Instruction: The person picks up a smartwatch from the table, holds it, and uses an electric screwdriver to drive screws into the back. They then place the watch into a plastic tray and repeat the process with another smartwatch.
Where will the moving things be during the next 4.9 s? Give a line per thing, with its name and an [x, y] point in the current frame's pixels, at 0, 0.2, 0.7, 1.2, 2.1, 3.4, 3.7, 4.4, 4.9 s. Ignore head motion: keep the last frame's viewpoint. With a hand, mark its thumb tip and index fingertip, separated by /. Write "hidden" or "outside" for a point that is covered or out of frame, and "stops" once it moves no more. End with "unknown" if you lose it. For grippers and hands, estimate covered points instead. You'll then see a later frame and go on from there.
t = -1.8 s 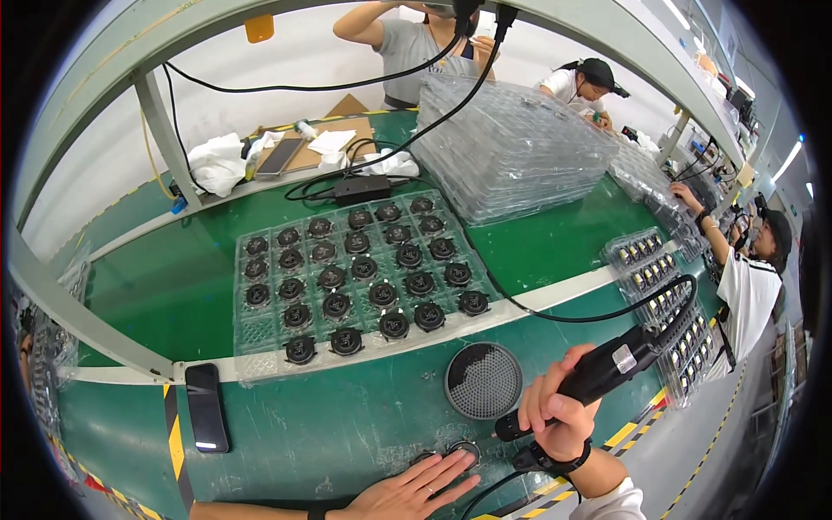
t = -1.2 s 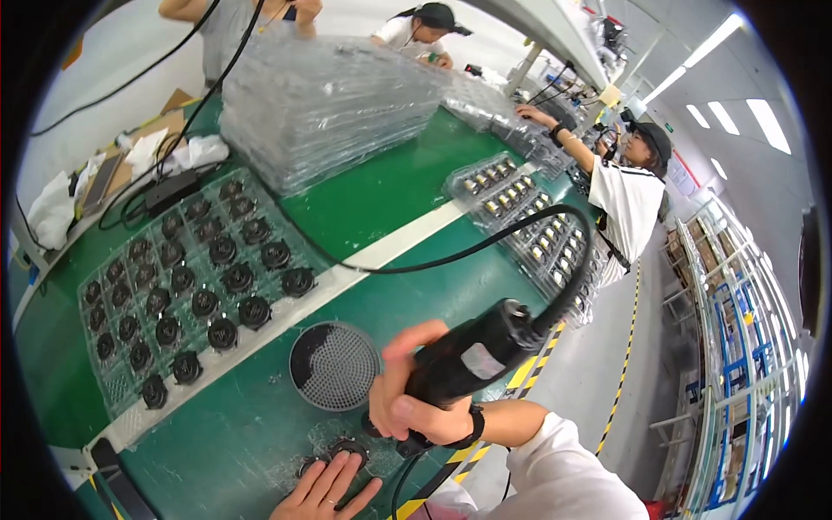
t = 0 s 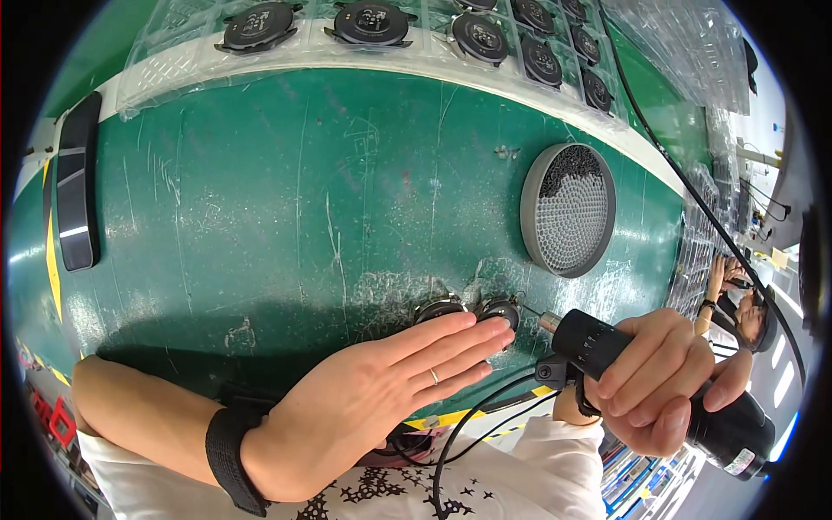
black electric screwdriver: [663, 386] [664, 388] [657, 384] [639, 376] [639, 378] [706, 305] [708, 303] [638, 413] [630, 413]
left hand: [389, 406]/[478, 341] [391, 400]/[477, 340] [411, 402]/[489, 345] [426, 367]/[487, 332] [391, 307]/[469, 279] unknown
right hand: [677, 419]/[719, 388] [677, 421]/[720, 390] [672, 417]/[712, 391] [692, 437]/[724, 403] [640, 449]/[654, 436] [722, 293]/[761, 264] [732, 298]/[756, 292] [652, 470]/[704, 442] [640, 471]/[697, 446]

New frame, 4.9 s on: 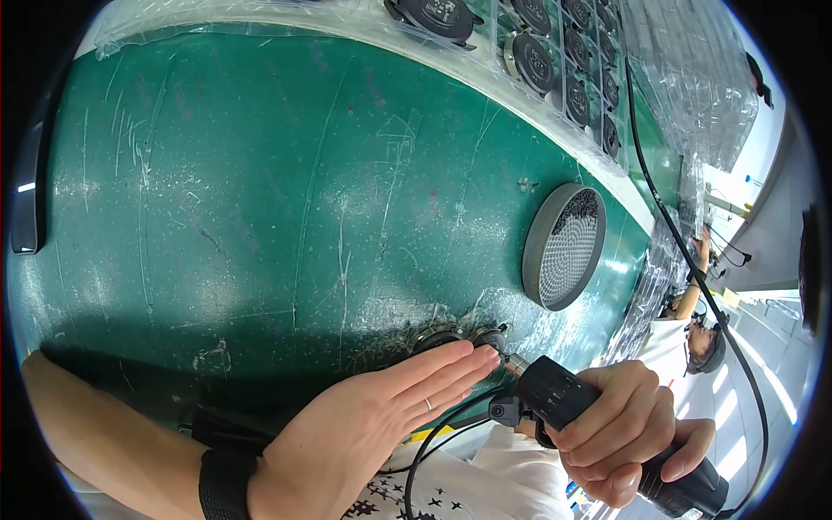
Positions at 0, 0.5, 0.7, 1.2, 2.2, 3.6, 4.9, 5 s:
black electric screwdriver: [615, 438] [617, 433] [615, 434] [599, 432] [618, 443] [662, 422] [598, 435] [595, 430]
right hand: [626, 485]/[670, 464] [632, 484]/[673, 461] [629, 489]/[669, 476] [601, 495]/[680, 475] [612, 489]/[629, 480] [697, 450]/[715, 438] [651, 493]/[624, 489] [644, 505]/[628, 493]

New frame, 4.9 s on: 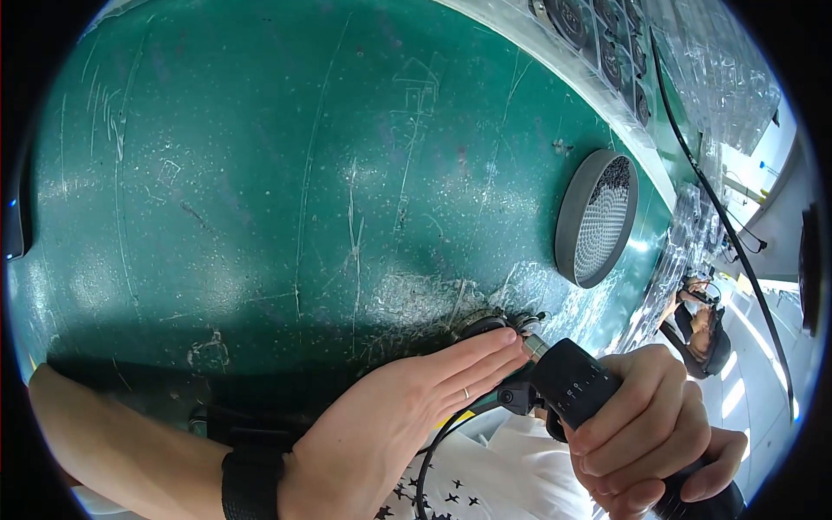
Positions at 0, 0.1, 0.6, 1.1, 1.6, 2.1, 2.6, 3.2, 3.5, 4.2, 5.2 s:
black electric screwdriver: [637, 435] [635, 431] [692, 411] [714, 342] [715, 331] [620, 470] [620, 462] [683, 438] [711, 321] [692, 281] [686, 282]
left hand: [443, 356]/[508, 336] [453, 364]/[509, 340] [432, 343]/[503, 326] unknown
right hand: [685, 501]/[660, 496] [678, 515]/[664, 502] [706, 434]/[735, 423] [736, 337]/[762, 323] [737, 323]/[757, 316] outside outside [699, 480]/[724, 457] [719, 308]/[729, 301] [708, 262]/[713, 253] [695, 264]/[698, 247]

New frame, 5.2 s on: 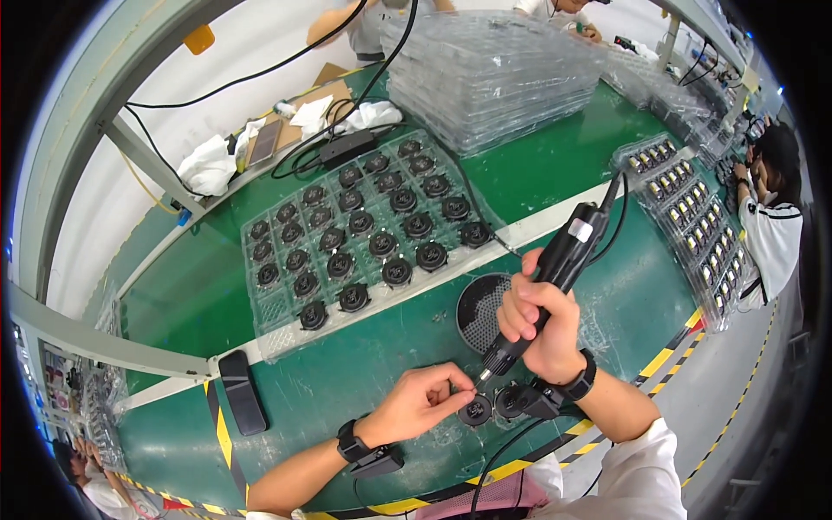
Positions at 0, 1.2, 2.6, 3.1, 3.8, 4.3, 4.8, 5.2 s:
black electric screwdriver: [543, 290] [545, 288] [536, 299] [535, 300] stops
right hand: [526, 282]/[529, 266] [514, 298]/[519, 275] [507, 309]/[516, 286] [506, 309]/[513, 286] unknown

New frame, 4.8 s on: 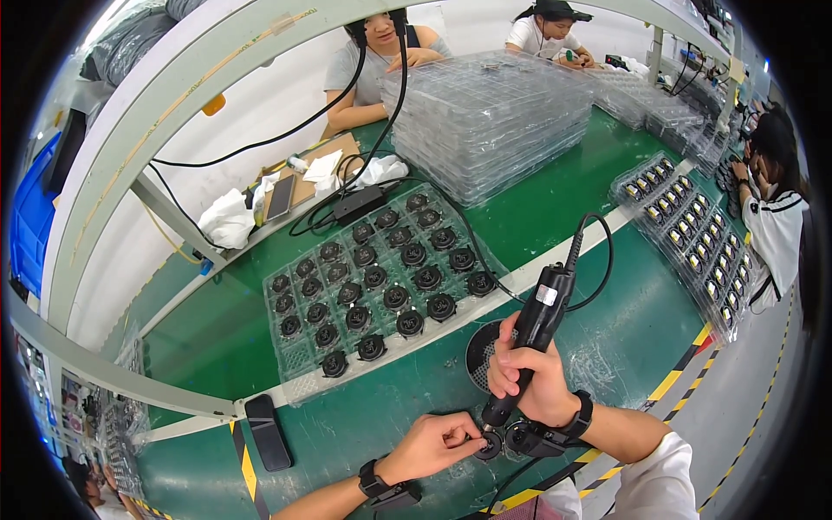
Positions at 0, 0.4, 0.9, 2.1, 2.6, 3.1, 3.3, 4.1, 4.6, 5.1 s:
black electric screwdriver: [528, 344] [527, 349] [537, 342] [535, 353] [533, 359] [536, 350] [532, 357] [519, 434] [507, 437] [509, 436]
left hand: [482, 442]/[473, 439] [484, 449]/[478, 428] [494, 465]/[486, 422] [488, 459]/[492, 426] [490, 458]/[490, 430] [486, 457]/[488, 431] [487, 459]/[489, 432] [488, 450]/[485, 430] stops
right hand: [503, 356]/[507, 335] [510, 352]/[511, 334] [528, 338]/[527, 323] [536, 339]/[531, 326] [531, 350]/[528, 334] [580, 312]/[530, 337] [573, 321]/[527, 342] [512, 448]/[536, 422] [501, 455]/[521, 428] [501, 455]/[527, 429]

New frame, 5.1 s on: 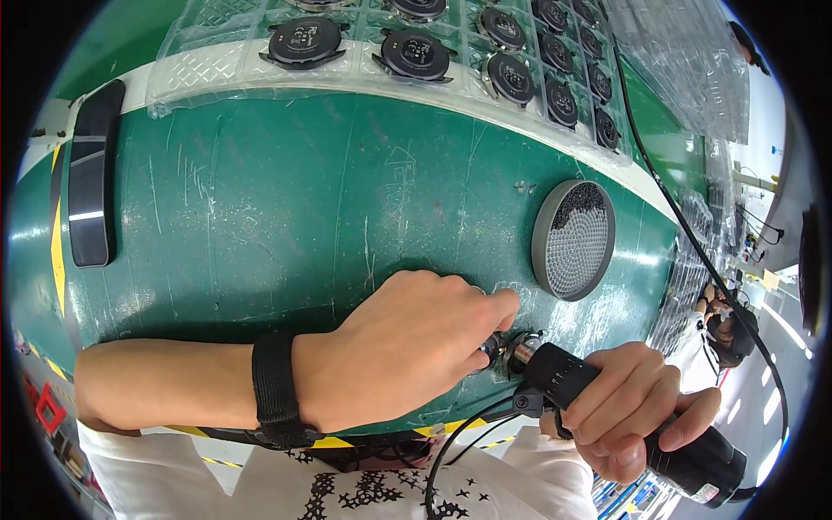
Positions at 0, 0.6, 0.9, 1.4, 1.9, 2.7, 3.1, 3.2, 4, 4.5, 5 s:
black electric screwdriver: [632, 419] [640, 423] [661, 413] [660, 410] [660, 409] [656, 402] [652, 403] [649, 402] [642, 410] [648, 332] [639, 327]
left hand: [485, 357]/[492, 326] [482, 353]/[491, 326] [485, 360]/[502, 330] [478, 353]/[493, 328] [478, 352]/[486, 327] [484, 346]/[481, 327] [480, 345]/[476, 329] [478, 348]/[473, 330] [472, 356]/[469, 336] outside/[565, 34] [673, 214]/[642, 198]
right hand: [627, 451]/[671, 430] [622, 448]/[667, 425] [637, 425]/[674, 398] [620, 420]/[663, 386] [624, 416]/[658, 384] [618, 408]/[655, 374] [612, 411]/[649, 375] [605, 412]/[644, 376] [602, 422]/[641, 389] [616, 354]/[640, 310] [600, 355]/[625, 312]

